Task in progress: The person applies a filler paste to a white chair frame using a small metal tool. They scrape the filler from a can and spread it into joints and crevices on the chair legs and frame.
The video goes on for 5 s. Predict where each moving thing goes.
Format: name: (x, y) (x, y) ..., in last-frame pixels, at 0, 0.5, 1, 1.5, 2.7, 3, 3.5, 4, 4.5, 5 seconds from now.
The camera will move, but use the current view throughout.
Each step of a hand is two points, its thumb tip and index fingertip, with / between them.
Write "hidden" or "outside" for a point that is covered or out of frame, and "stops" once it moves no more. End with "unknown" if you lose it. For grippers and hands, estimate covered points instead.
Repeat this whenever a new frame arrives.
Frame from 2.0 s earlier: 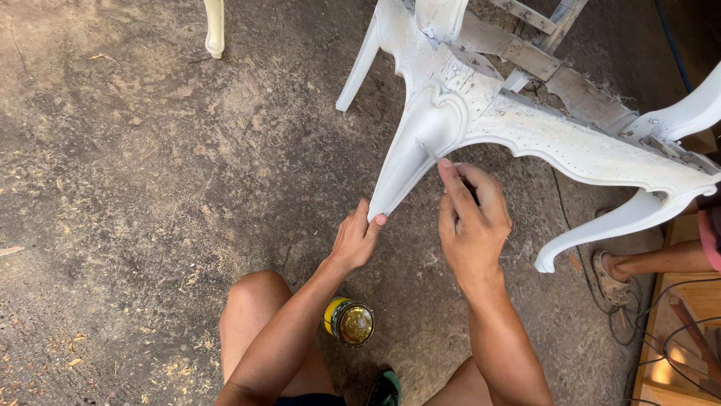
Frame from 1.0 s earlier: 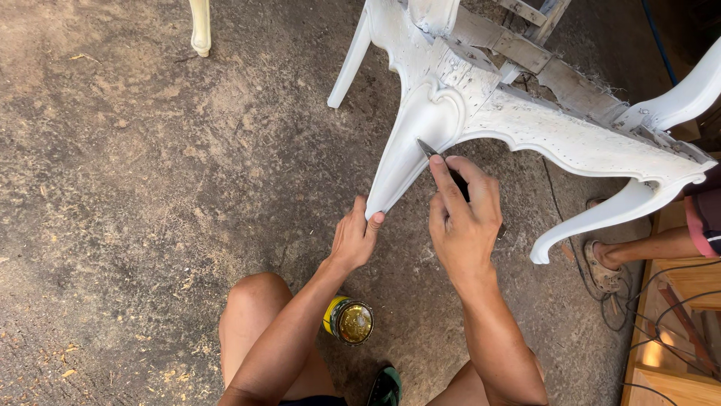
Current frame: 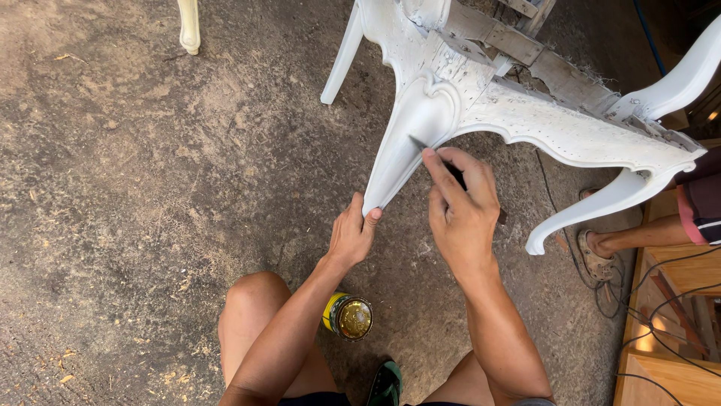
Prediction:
white wooden chair frame: (501, 109) (502, 110) (501, 112) (502, 113) (495, 111) (490, 111) stops
small metal putty knife: (451, 170) (455, 168) (449, 170) (445, 178) (441, 176) (437, 174) (433, 175) (423, 188) (429, 184) (435, 184)
right hand: (440, 182)/(430, 151) (447, 180)/(432, 148) (441, 184)/(425, 151) (439, 192)/(420, 156) (438, 187)/(422, 156) (428, 187)/(415, 158) (423, 187)/(407, 161) (418, 200)/(398, 173) (417, 200)/(397, 174) (424, 193)/(406, 169)

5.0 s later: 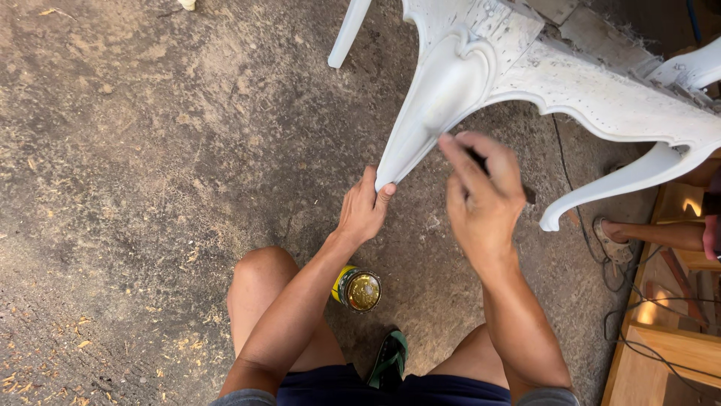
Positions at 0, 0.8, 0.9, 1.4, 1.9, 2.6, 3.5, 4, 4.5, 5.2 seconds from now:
white wooden chair frame: (536, 77) (553, 85) (554, 92) (609, 138) (604, 130) (620, 141) (680, 173) outside outside outside
small metal putty knife: (475, 158) (702, 105) (702, 89) (719, 137) (691, 116) (665, 123) (682, 132) (664, 134) (671, 98) (649, 112)
left hand: (394, 183)/(380, 181) (392, 186)/(376, 178) (390, 185)/(375, 177) (405, 182)/(391, 161) (411, 207)/(400, 200) (445, 217)/(418, 190) (637, 169)/(671, 153) (594, 197)/(603, 184) (570, 223)/(599, 205) (564, 219)/(587, 200)
right hand: (459, 167)/(445, 137) (685, 129)/(683, 123) (698, 120)/(693, 112) (713, 153)/(716, 155) (687, 133)/(686, 136) (659, 136)/(663, 128) (670, 145)/(682, 138) (661, 146)/(678, 131) (631, 108)/(665, 69) (613, 126)/(642, 86)

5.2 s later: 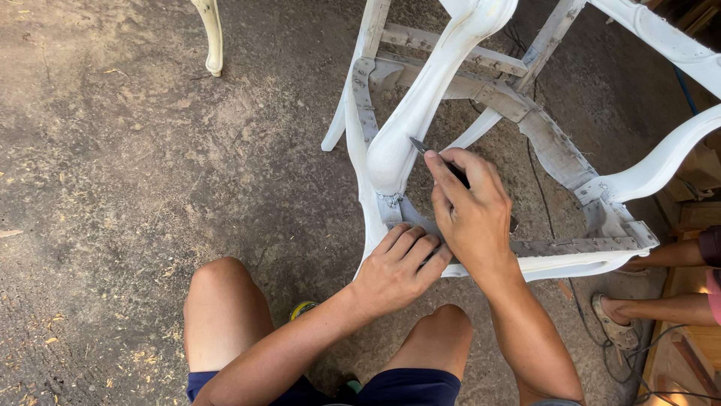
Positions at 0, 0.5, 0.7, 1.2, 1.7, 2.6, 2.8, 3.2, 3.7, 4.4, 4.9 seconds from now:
white wooden chair frame: (509, 105) (502, 111) (499, 111) (496, 110) (493, 108) (490, 112) (492, 111) (493, 112) (491, 111) (533, 108) (578, 110)
small metal putty knife: (453, 171) (447, 177) (453, 171) (452, 163) (437, 171) (435, 168) (445, 158) (445, 180) (448, 166) (550, 196) (585, 260)
left hand: (438, 266)/(447, 246) (436, 270)/(447, 251) (434, 272)/(446, 252) (433, 269)/(445, 251) (433, 271)/(443, 253) (431, 270)/(441, 250) (431, 271)/(441, 251) (429, 269)/(441, 250) (434, 270)/(447, 249) (447, 280)/(460, 258) (476, 283)/(481, 274)
right hand: (440, 184)/(431, 153) (438, 187)/(425, 157) (441, 187)/(427, 159) (441, 179)/(426, 149) (429, 189)/(412, 155) (437, 182)/(420, 156) (439, 177)/(423, 154) (444, 183)/(425, 156) (442, 179)/(425, 152) (550, 209)/(559, 196) (564, 269)/(579, 245)

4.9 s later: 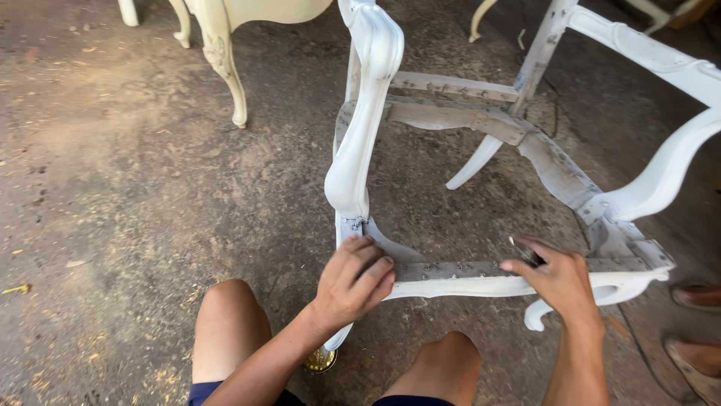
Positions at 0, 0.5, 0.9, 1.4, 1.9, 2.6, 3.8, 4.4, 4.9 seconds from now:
white wooden chair frame: (507, 127) (509, 146) (506, 152) (479, 171) (467, 171) (386, 324) stops
small metal putty knife: (527, 255) (523, 289) (507, 288) (465, 323) (462, 328) (407, 368) (319, 380) (303, 365) (298, 365)
round gold can lid: (320, 359) (320, 359) (320, 359) (320, 359) (320, 359) (338, 391) (269, 367) (262, 376) (261, 376)
left hand: (392, 270)/(386, 258) (354, 264)/(331, 231) (347, 263)/(334, 233) (318, 260)/(320, 237) (317, 284)/(318, 268) outside/(368, 376) (289, 377)/(275, 340) (268, 397)/(276, 355) (276, 396)/(278, 357)
right hand: (507, 265)/(523, 243) (504, 296)/(520, 270) (490, 298)/(503, 273) (452, 325)/(463, 306) (450, 331)/(461, 312) (402, 381)/(405, 360) (329, 389)/(320, 381) (320, 375)/(309, 363) (304, 369)/(298, 362)

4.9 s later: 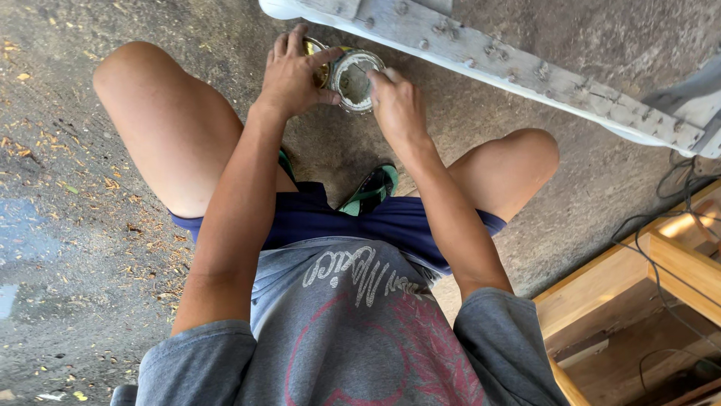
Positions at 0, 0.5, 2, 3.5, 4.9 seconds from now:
small metal putty knife: (370, 77) (365, 71) hidden (464, 148) hidden
round gold can lid: (313, 62) (318, 62) (328, 62) (397, 95) (503, 131)
left hand: (337, 108)/(339, 51) (345, 108)/(338, 48) (347, 102)/(337, 46) (380, 121)/(398, 70) unknown
right hand: (378, 87)/(371, 72) (373, 81)/(367, 68) (380, 76)/(368, 65) (483, 165)/(477, 141) unknown

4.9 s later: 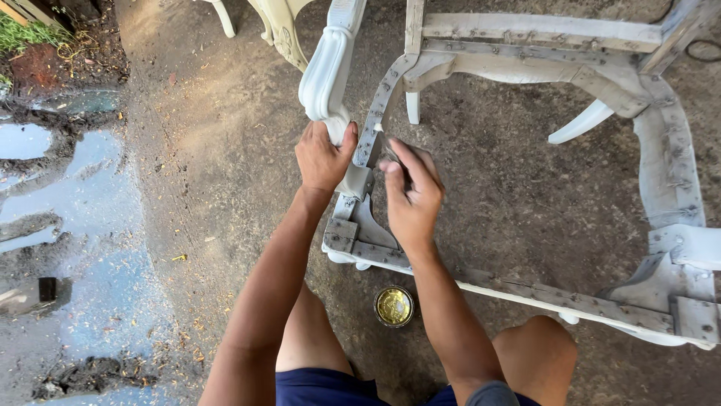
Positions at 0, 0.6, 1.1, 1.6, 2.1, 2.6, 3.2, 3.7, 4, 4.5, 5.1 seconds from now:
white wooden chair frame: (535, 68) (531, 63) (538, 54) (537, 50) (529, 53) (530, 50) (542, 56) (548, 57) (551, 56) (552, 58) (541, 58)
small metal putty knife: (390, 156) (359, 118) (348, 126) (352, 126) (353, 113) (352, 120) (371, 117) (364, 118) (364, 117) (366, 121) (368, 112)
right hand: (391, 164)/(393, 143) (359, 137)/(361, 118) (353, 138)/(354, 118) (352, 137)/(353, 117) (353, 134)/(353, 112) (355, 138)/(356, 115) (365, 139)/(367, 115) (368, 136)/(368, 115) (372, 135)/(371, 112) (371, 139)/(373, 113) (374, 133)/(373, 110)

